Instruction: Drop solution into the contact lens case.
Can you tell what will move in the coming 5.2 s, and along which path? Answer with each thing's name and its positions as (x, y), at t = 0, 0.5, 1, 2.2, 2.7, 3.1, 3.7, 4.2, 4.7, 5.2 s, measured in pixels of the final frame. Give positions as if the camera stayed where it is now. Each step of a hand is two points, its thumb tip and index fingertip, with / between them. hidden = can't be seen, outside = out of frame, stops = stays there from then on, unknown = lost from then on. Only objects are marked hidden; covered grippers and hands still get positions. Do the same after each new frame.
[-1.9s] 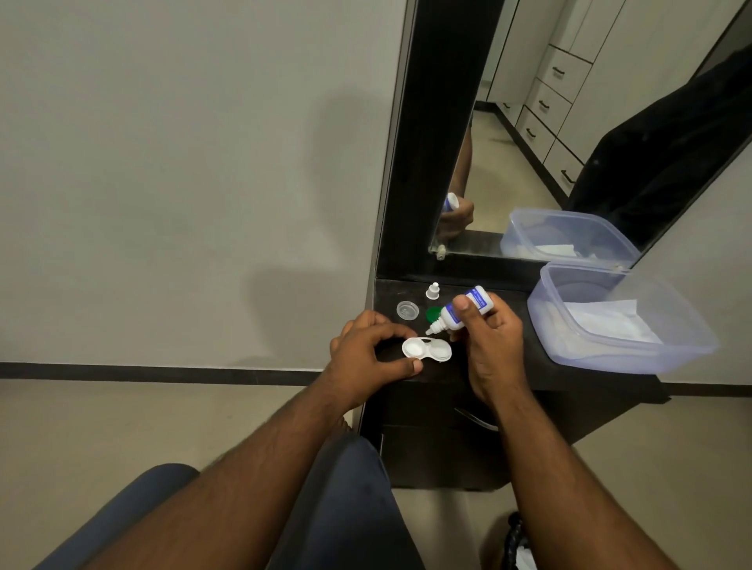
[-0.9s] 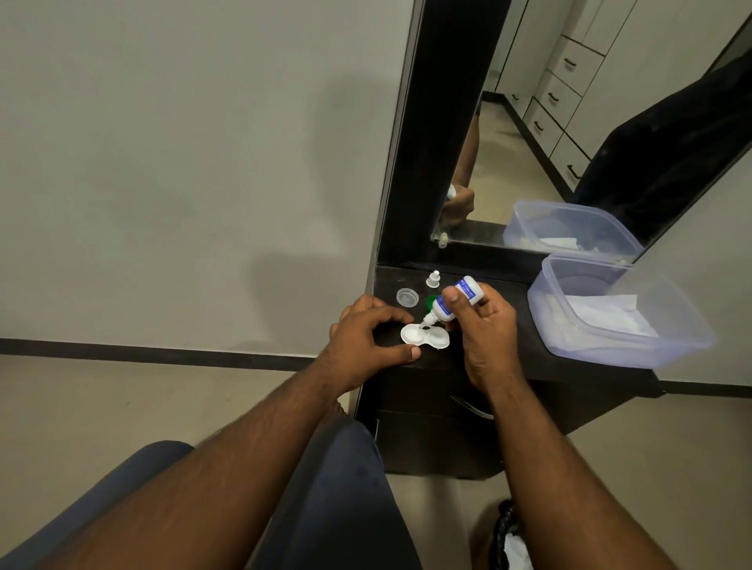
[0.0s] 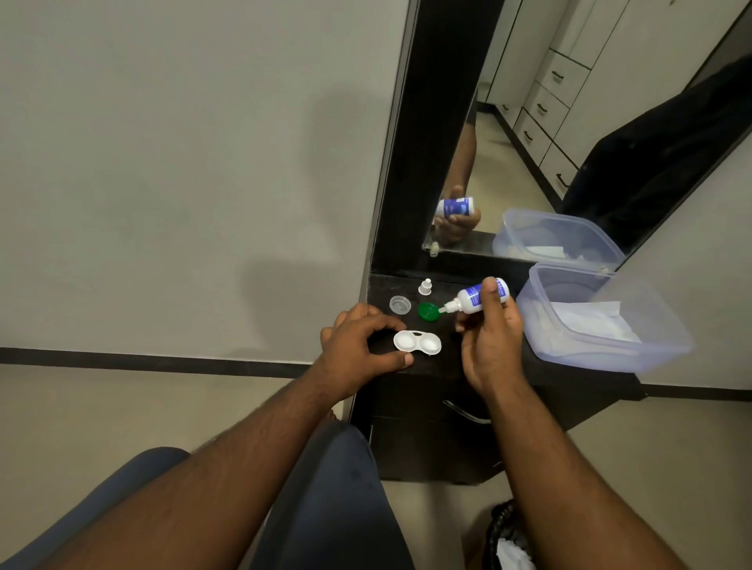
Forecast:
white solution bottle with blue label: (477, 297) (468, 305) (465, 306) (466, 306) (465, 308) (468, 306) (468, 307) (466, 307) (475, 297) (471, 294)
left hand: (412, 355)/(407, 326) (413, 353)/(409, 323) (413, 352)/(408, 322) (414, 355)/(411, 325) (415, 356)/(412, 328) (415, 356)/(411, 328) (416, 358)/(412, 330) (418, 358)/(415, 327) (412, 349)/(400, 312) (431, 271)/(421, 266)
right hand: (486, 277)/(475, 284) (460, 290)/(460, 295) (457, 292)/(458, 296) (459, 293)/(459, 298) (456, 294)/(458, 299) (457, 294)/(461, 301) (455, 295)/(461, 302) (454, 296)/(460, 301) (468, 290)/(469, 291) (454, 308)/(473, 282)

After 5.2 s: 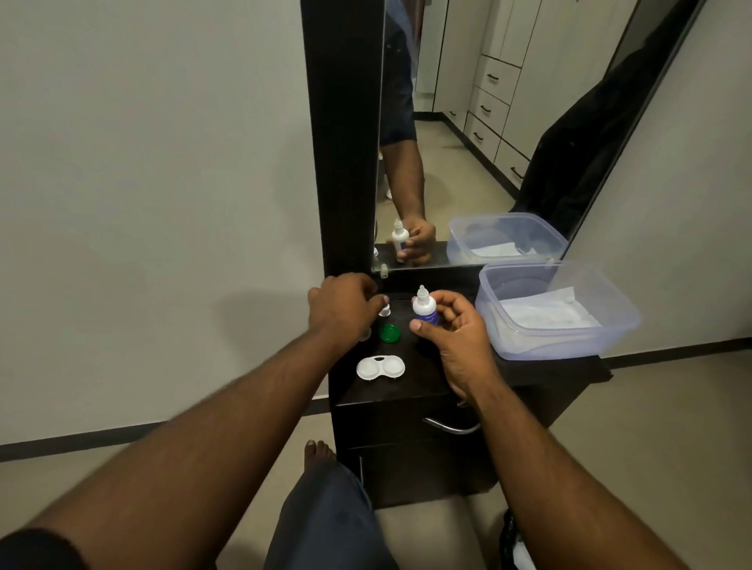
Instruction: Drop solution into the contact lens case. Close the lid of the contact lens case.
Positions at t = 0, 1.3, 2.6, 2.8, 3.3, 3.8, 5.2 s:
small white bottle cap: (384, 309) (412, 280) (421, 288) (424, 284) (417, 287) (415, 293) (428, 289)
translucent white lens case lid: (365, 335) (365, 335) (365, 335) (365, 335) (365, 335) (365, 335) (336, 328)
left hand: (384, 293)/(375, 289) (414, 283)/(419, 273) (433, 270)/(421, 279) (420, 286)/(438, 264) (424, 293)/(418, 287) (419, 299)/(416, 295) (350, 333)/(347, 318)
right hand: (410, 326)/(424, 297) (414, 318)/(419, 293) (414, 321)/(422, 295) (416, 319)/(422, 294) (412, 321)/(415, 293) (407, 325)/(411, 296) (389, 371)/(385, 339)

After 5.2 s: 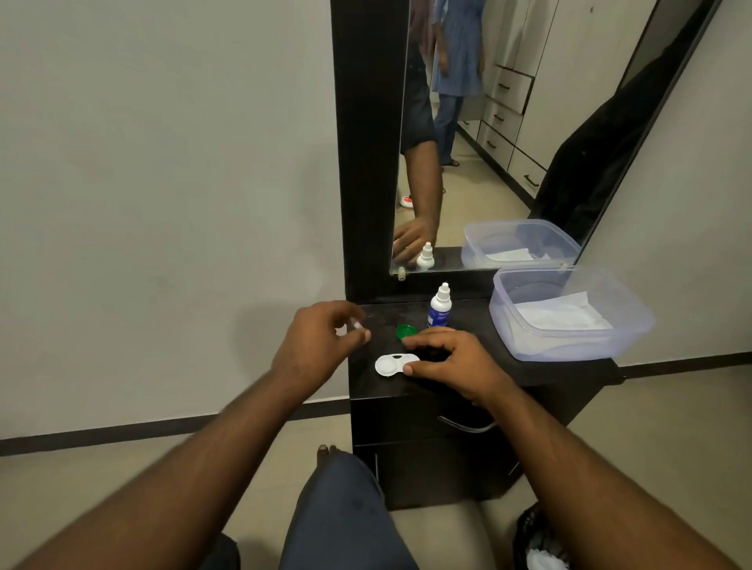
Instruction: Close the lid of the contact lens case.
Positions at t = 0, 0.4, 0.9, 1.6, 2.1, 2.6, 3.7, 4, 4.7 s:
translucent white lens case lid: (356, 326) (383, 360) stops
green lens case lid: (405, 331) (405, 331) (405, 331) (405, 331) (405, 331) (405, 331) (448, 354) (417, 351) (410, 360)
left hand: (369, 330)/(367, 317) (395, 373)/(386, 360) (399, 370)/(385, 356) (399, 365)/(392, 347) (399, 370)/(392, 347) (398, 366)/(393, 351) (396, 373)/(392, 347) stops
right hand: (406, 368)/(402, 337) (405, 376)/(399, 349) (405, 376)/(399, 350) (406, 376)/(400, 351) (407, 375)/(400, 351) (407, 375)/(400, 353) (443, 369)/(434, 337) (420, 366)/(421, 344) (417, 374)/(406, 349)

